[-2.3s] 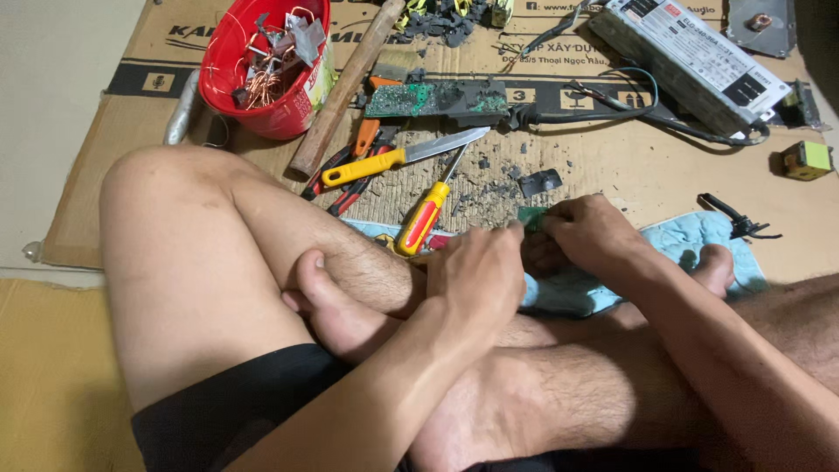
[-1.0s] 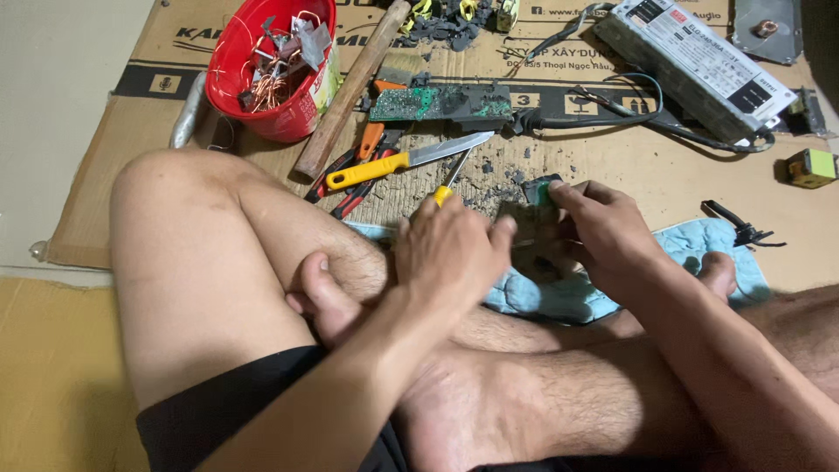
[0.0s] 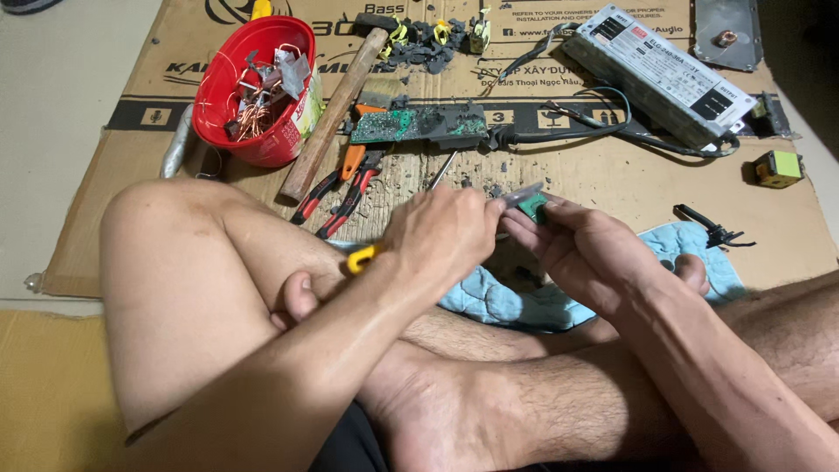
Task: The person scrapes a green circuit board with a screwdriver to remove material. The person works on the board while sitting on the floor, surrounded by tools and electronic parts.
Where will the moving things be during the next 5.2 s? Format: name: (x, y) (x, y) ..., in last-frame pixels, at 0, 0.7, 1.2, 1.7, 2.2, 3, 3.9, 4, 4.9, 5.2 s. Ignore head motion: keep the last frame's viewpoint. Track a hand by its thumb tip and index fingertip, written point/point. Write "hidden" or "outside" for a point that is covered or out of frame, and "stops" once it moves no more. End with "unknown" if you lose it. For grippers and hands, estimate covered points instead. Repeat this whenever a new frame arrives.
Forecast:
small green circuit board piece: (531, 206) (521, 214) (520, 214) (518, 213) (517, 209) hidden (522, 57) (520, 59) (506, 78) (501, 84)
yellow-handled knife: (446, 224) (450, 242) (446, 238) (443, 240) (451, 243) (443, 229) (449, 181) (443, 172) (410, 200) (411, 205)
left hand: (498, 201)/(476, 222) (498, 211)/(479, 233) (492, 211)/(474, 233) (486, 210)/(472, 234) (502, 220)/(485, 242) (477, 220)/(472, 230) (466, 193)/(457, 216) (464, 181)/(458, 207) (430, 178)/(412, 192) (433, 184)/(412, 192)
right hand: (546, 209)/(526, 196) (532, 210)/(516, 192) (531, 212)/(512, 197) (526, 216)/(509, 201) (529, 219)/(515, 208) (524, 217)/(515, 212) (521, 69)/(523, 75) (521, 65)/(523, 69) (503, 93)/(515, 79) (507, 75)/(507, 79)

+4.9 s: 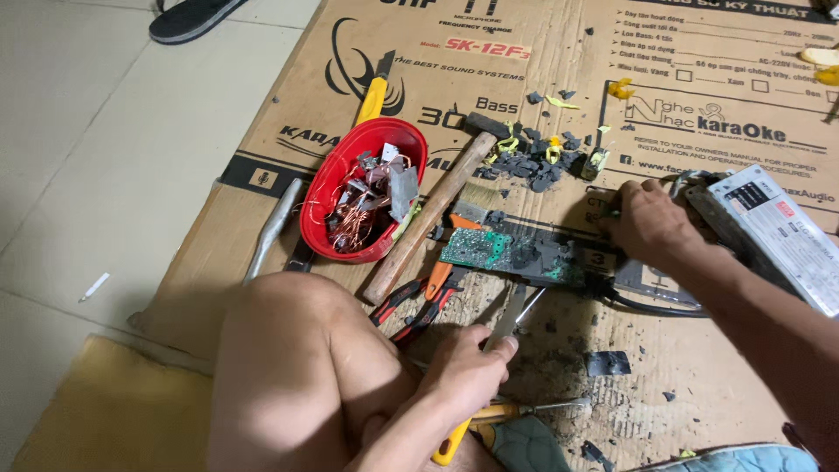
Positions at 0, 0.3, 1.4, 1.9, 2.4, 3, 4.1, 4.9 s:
small green circuit board piece: (608, 208) (602, 213) hidden hidden (355, 177) stops
yellow-handled knife: (488, 361) (487, 360) (485, 362) (485, 359) (466, 322) (433, 317) (449, 283) (449, 283)
long green circuit board with black coating and cable: (515, 254) (515, 254) (515, 254) (515, 254) (501, 245) (548, 303) (551, 331) (573, 314)
yellow and red screwdriver: (522, 315) (522, 315) (522, 315) (522, 315) (522, 315) (522, 315) (522, 315) (482, 340)
left hand: (512, 338)/(487, 328) (513, 340)/(486, 323) (509, 340)/(510, 351) (509, 334)/(504, 351) (470, 344)/(467, 306) (486, 364)/(490, 341) (508, 426)/(506, 411) (476, 340)/(471, 320)
right hand: (602, 224)/(619, 209) (612, 213)/(610, 211) (612, 244)/(633, 222) (575, 225)/(580, 232) (507, 302)/(511, 242) (591, 357)/(628, 298) (558, 372)/(598, 332) (586, 359)/(633, 325)

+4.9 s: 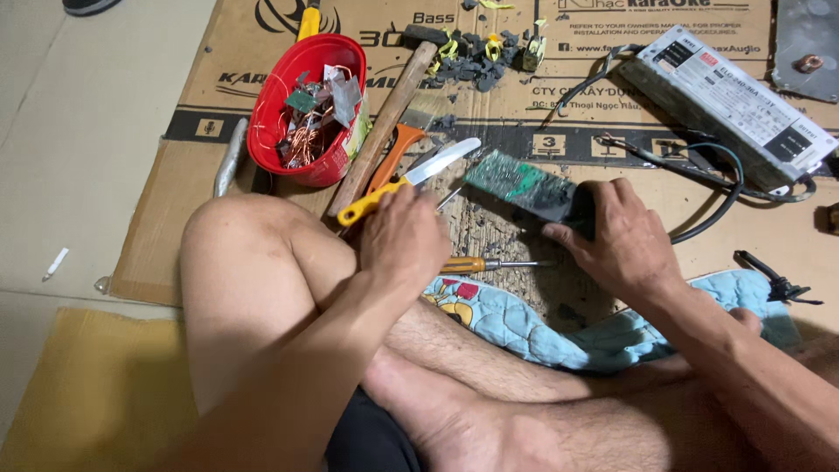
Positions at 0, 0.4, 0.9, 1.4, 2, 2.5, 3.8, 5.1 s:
long green circuit board with black coating and cable: (531, 190) (523, 205) (520, 225) (526, 234) (533, 232) (532, 234) (524, 227) (526, 221)
amber-handled screwdriver: (484, 264) (478, 269) (473, 291) (468, 312) (471, 311) (469, 309) hidden hidden
yellow and red screwdriver: (439, 205) (433, 224) stops
left hand: (440, 224)/(434, 210) (468, 279)/(468, 266) (483, 248)/(487, 233) (495, 240)/(502, 243) (506, 244)/(505, 232) (490, 243)/(497, 236) (513, 239)/(522, 231) (525, 256)/(521, 243)
right hand: (548, 227)/(588, 190) (536, 242)/(573, 201) (524, 257)/(556, 214) (517, 264)/(553, 218) (518, 265)/(553, 219) (517, 264)/(554, 221) (522, 263)/(562, 220) (562, 255)/(569, 240)

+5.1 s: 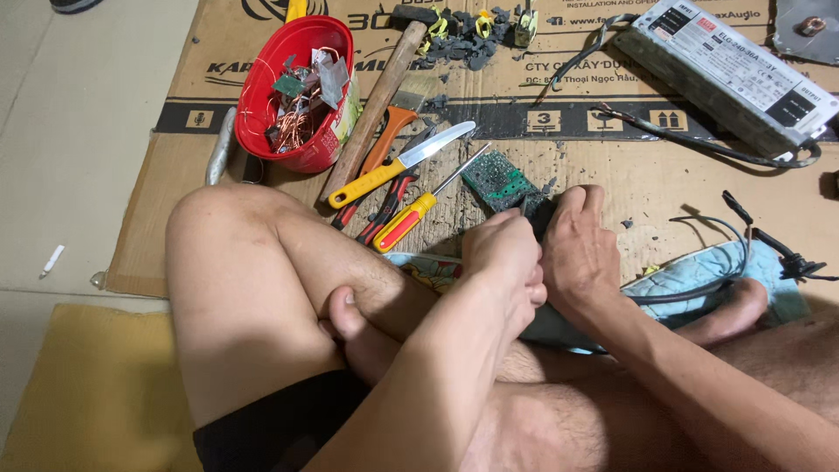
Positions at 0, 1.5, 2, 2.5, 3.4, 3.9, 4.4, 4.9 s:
long green circuit board with black coating and cable: (522, 199) (525, 195) (522, 194) (528, 193) (526, 191) (508, 176) (524, 196) (520, 199)
left hand: (519, 231)/(516, 220) (540, 237)/(523, 217) (540, 217)/(531, 210) (568, 219)/(536, 217) (554, 216)/(532, 213) (563, 221)/(532, 218) (514, 224)/(521, 222) (512, 269)/(522, 257)
right hand: (558, 232)/(565, 217) (568, 220)/(569, 219) (565, 226)/(566, 219) (557, 216)/(571, 220) (567, 221)/(570, 218) (555, 219)/(570, 212) (538, 240)/(570, 220) (514, 245)/(563, 219)

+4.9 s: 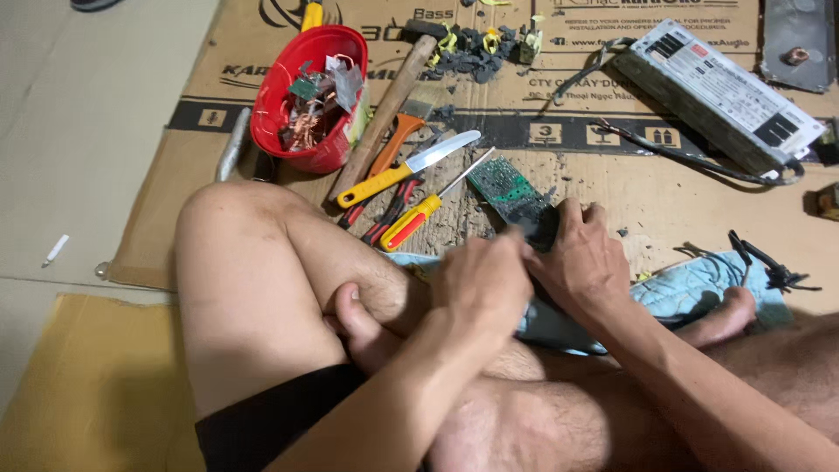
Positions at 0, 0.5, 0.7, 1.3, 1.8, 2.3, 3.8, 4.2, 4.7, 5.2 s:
left hand: (515, 267)/(524, 258) (504, 239)/(496, 225) (507, 246)/(501, 233) (509, 253)/(507, 244) (515, 254)/(501, 236) (513, 252)/(503, 227) (503, 227)/(497, 225) (505, 242)/(504, 221) (504, 239)/(498, 227) (494, 242)/(496, 215)
right hand: (516, 248)/(563, 225) (537, 264)/(565, 241) (534, 268)/(565, 244) (540, 251)/(562, 240) (558, 240)/(564, 238) (557, 244)/(567, 237) (526, 250)/(569, 241) (553, 245)/(570, 237) (527, 248)/(571, 236) (504, 239)/(566, 240)

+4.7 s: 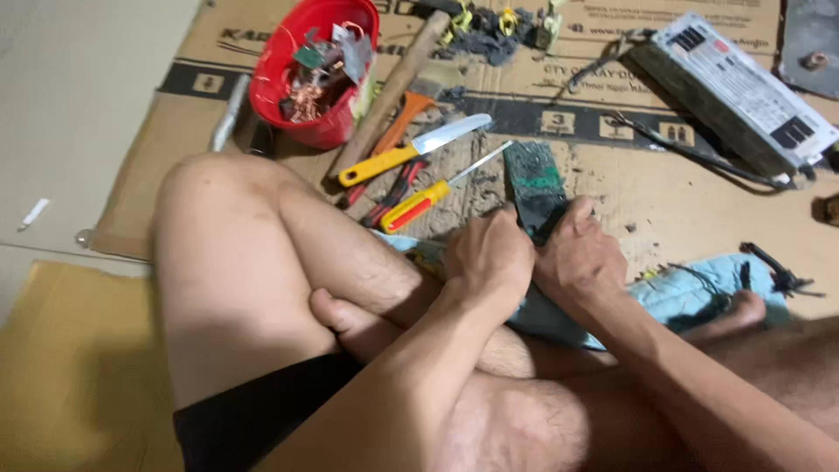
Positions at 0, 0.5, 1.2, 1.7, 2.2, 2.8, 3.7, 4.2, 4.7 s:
amber-handled screwdriver: hidden (511, 211) (511, 204) (509, 205) (506, 206) (503, 206) (515, 227) (518, 230) (522, 229)
left hand: (512, 227)/(504, 214) (502, 229)/(503, 202) (487, 220)/(500, 191) (481, 231)/(497, 196) (500, 221)/(504, 207) (481, 231)/(492, 219) (489, 246)/(506, 228) (502, 256)/(507, 229) (513, 242)/(519, 237)
right hand: (531, 238)/(576, 229) (509, 228)/(572, 232) (515, 229)/(571, 231) (512, 233)/(570, 231) (518, 234)/(573, 226) (545, 228)/(577, 179) (544, 234)/(561, 181) (545, 238)/(567, 181) (542, 234)/(571, 181)

